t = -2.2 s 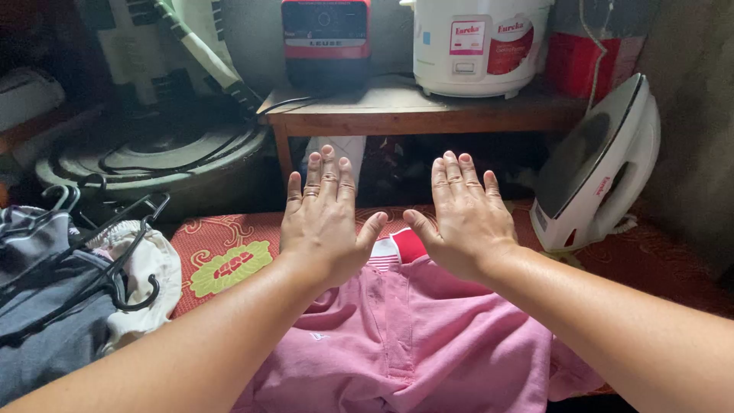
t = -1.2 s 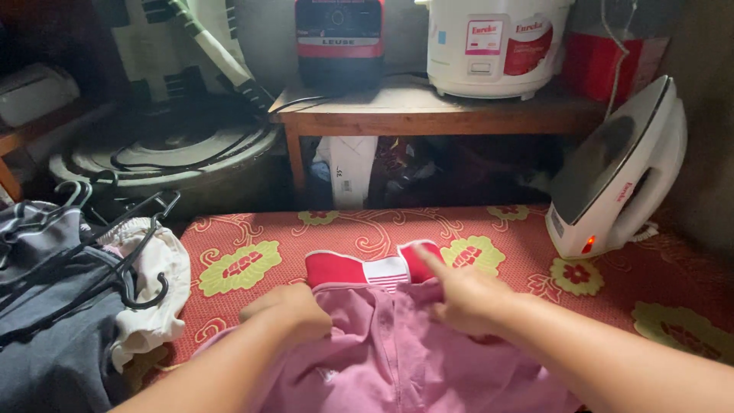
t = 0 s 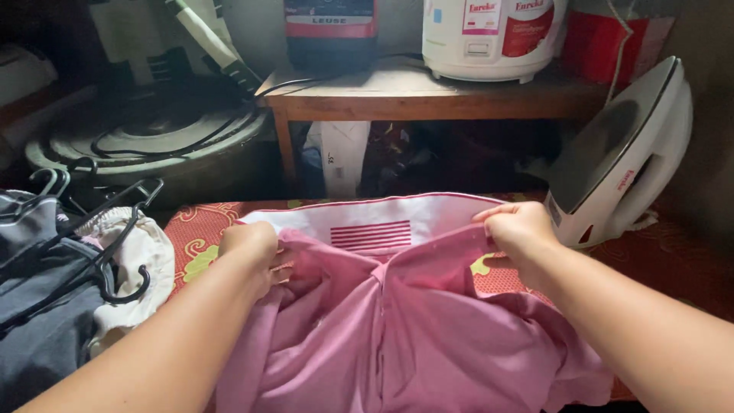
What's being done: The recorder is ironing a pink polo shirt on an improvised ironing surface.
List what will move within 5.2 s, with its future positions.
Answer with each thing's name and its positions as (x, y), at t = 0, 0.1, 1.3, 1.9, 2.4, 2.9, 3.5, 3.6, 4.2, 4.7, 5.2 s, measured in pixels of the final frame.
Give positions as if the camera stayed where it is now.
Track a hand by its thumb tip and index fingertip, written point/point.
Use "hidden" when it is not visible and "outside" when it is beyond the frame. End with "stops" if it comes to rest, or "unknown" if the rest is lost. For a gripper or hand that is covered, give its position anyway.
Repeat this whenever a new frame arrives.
pink polo shirt: (384, 321) (382, 321) (379, 320) (402, 331) (393, 331) (410, 346) (441, 334) (441, 327) (441, 327) (408, 335) (405, 329)
white electric iron: (623, 161) (623, 161) (623, 161) (623, 161) (623, 161) (623, 161) (623, 161) (623, 161) (636, 154) (604, 156) (508, 230)
left hand: (268, 234)/(281, 230) (261, 226)/(275, 227) (448, 347)/(461, 295) (330, 252)/(267, 255) (285, 239)/(277, 237) (481, 301)/(463, 263) (510, 240)/(492, 238) (528, 223)/(511, 221) (518, 212)/(497, 211) (454, 278)/(432, 266) (343, 255)/(326, 248)
right hand: (489, 230)/(472, 222) (484, 221)/(473, 219) (461, 224)/(475, 190) (468, 247)/(446, 219) (472, 257)/(459, 238) (523, 235)/(515, 226) (685, 175)/(703, 161) (712, 151)/(726, 129) (670, 156)/(677, 118) (621, 156)/(632, 121) (469, 206)/(470, 180)

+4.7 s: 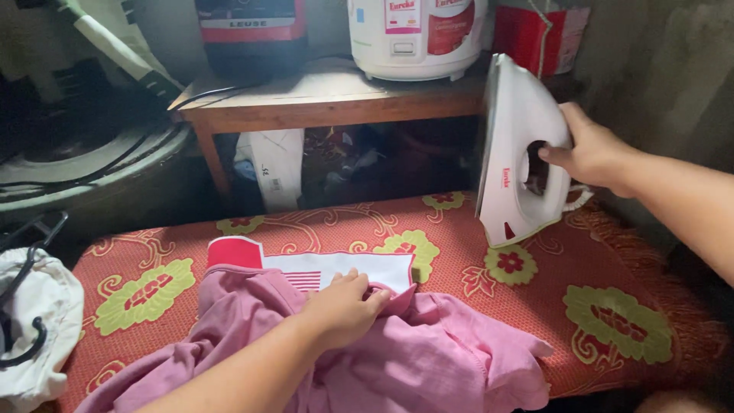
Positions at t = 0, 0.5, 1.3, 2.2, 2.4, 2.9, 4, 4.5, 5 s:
white electric iron: (522, 155) (430, 241) (347, 251) (355, 251) (335, 253) (461, 255) (428, 254) (346, 254) (402, 247)
left hand: (385, 294)/(367, 281) (268, 282)/(252, 274) (234, 278)/(219, 294) (219, 290)/(229, 281) (218, 297)/(237, 288) (207, 303)/(218, 288) (215, 299)/(226, 287) stops
right hand: (539, 153)/(548, 118) (390, 219)/(393, 190) (289, 231)/(304, 212) (304, 250)/(340, 227) (275, 250)/(320, 230) (419, 249)/(437, 218) (383, 244)/(405, 210) (296, 252)/(331, 226) (355, 235)/(380, 204)

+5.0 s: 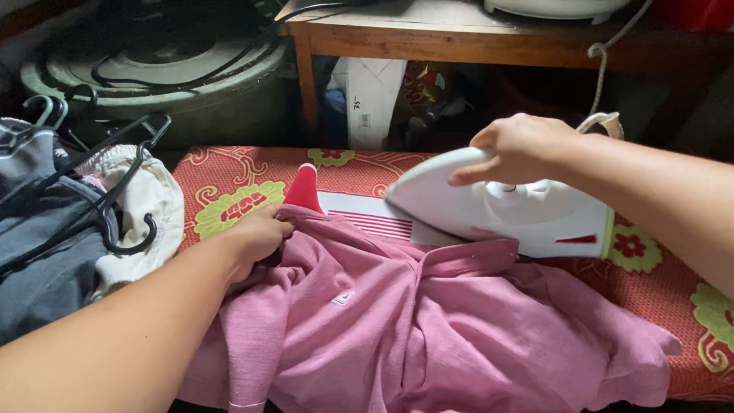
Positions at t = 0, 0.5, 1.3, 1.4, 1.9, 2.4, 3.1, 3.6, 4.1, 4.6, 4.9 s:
white electric iron: (505, 206) (494, 207) (492, 200) (493, 205) (456, 195) (428, 193) (561, 191) (579, 189) stops
left hand: (291, 229)/(300, 218) (287, 228)/(296, 217) (289, 226)/(302, 215) (288, 227)/(298, 217) (289, 231)/(295, 216) (296, 227)/(298, 230) (341, 241)/(287, 219) (285, 196)/(274, 202) (337, 231)/(293, 221) (339, 212)/(351, 226) (300, 207)/(300, 218)
right hand: (451, 185)/(477, 158) (452, 204)/(471, 178) (444, 198)/(467, 173) (436, 182)/(469, 156) (413, 198)/(427, 169) (379, 167)/(414, 155) (503, 160)/(532, 136) (431, 237)/(422, 205) (448, 228)/(449, 223) (538, 255)/(546, 252) (542, 160)/(550, 119)

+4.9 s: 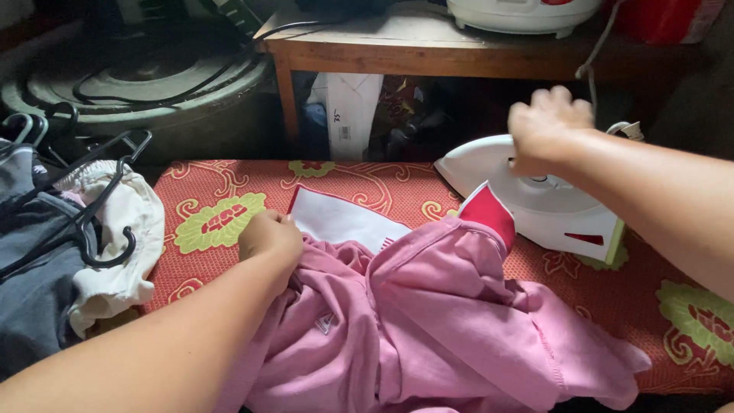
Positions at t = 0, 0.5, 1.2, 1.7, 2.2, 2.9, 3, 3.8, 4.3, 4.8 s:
white electric iron: (533, 197) (420, 162) (414, 208) (364, 204) (358, 201) (367, 203) (369, 203) (385, 202) (431, 207) (364, 202)
left hand: (288, 218)/(288, 228) (296, 225)/(285, 233) (281, 229)/(267, 243) (284, 242)/(279, 258) (280, 241)/(277, 251) (282, 241)/(278, 254) (282, 241)/(277, 253) (283, 242)/(280, 260) (285, 238)/(283, 257) (290, 239)/(285, 259)
right hand: (516, 167)/(521, 130) (424, 149)/(432, 122) (391, 201)/(371, 183) (340, 194)/(331, 168) (333, 189)/(326, 164) (344, 197)/(335, 168) (348, 196)/(337, 172) (358, 195)/(353, 169) (409, 205)/(393, 180) (338, 195)/(331, 171)

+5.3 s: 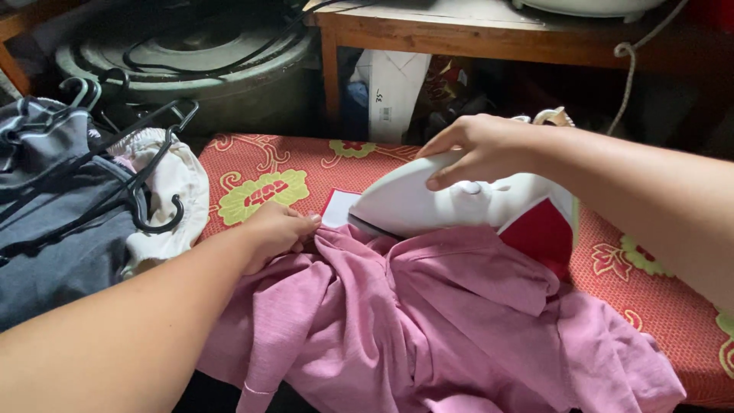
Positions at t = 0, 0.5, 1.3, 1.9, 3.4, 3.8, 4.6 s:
white electric iron: (461, 197) (424, 192) (419, 191) (461, 197) (409, 182) (469, 180) (668, 212)
left hand: (321, 220)/(318, 239) (324, 222)/(319, 240) (321, 221)/(317, 238) (322, 220)/(319, 237) (322, 218)/(317, 236) (324, 218)/(319, 240) (305, 210)/(305, 194)
right hand: (429, 189)/(417, 163) (386, 181)/(379, 155) (382, 180)/(377, 150) (426, 188)/(416, 160) (367, 160)/(375, 130) (429, 159)/(428, 137) (596, 165)/(600, 121)

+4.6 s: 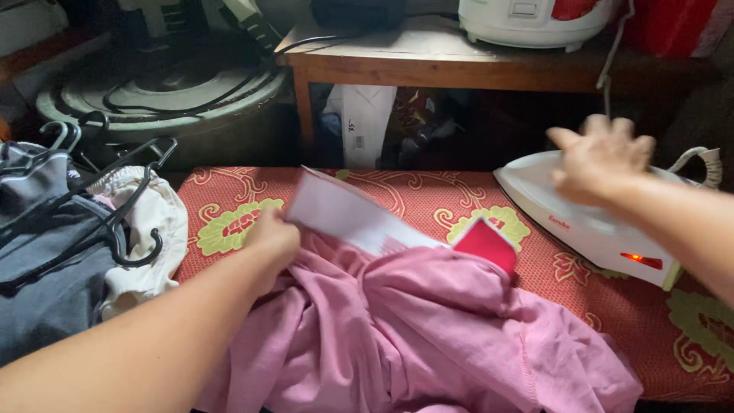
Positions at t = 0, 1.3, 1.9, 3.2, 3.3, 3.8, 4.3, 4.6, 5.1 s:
pink polo shirt: (401, 321) (350, 279) (351, 283) (351, 236) (349, 234) (364, 195) (374, 240) (372, 257) (402, 278)
left hand: (286, 232)/(286, 217) (224, 160)/(292, 187) (262, 174)/(292, 182) (243, 89)/(246, 73) (247, 93)/(243, 66) outside (199, 50)/(252, 85) (276, 146)/(266, 110) (372, 205)/(378, 186)
right hand: (554, 176)/(554, 136) (512, 202)/(501, 199) (514, 181)/(498, 173) (556, 84)/(553, 53) (553, 90)/(551, 61) outside (593, 118)/(571, 83) (571, 151)/(564, 152) (556, 121)/(537, 125)

